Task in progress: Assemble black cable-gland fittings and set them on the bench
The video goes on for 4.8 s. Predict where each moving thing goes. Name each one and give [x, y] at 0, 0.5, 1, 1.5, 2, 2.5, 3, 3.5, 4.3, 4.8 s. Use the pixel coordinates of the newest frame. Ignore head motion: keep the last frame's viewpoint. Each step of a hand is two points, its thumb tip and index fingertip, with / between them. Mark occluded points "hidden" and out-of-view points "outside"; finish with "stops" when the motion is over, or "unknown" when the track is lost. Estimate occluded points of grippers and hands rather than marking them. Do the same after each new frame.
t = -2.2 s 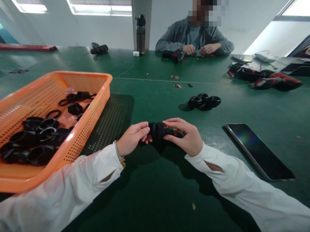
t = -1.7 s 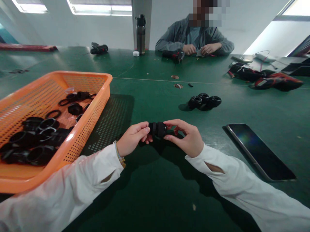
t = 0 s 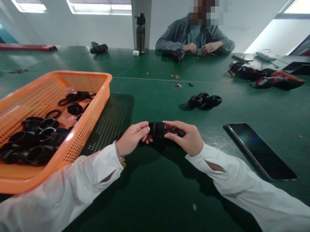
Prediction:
left hand: [155, 128]/[145, 137] [155, 128]/[145, 137] [154, 127]/[144, 137] [157, 137]/[152, 135] stops

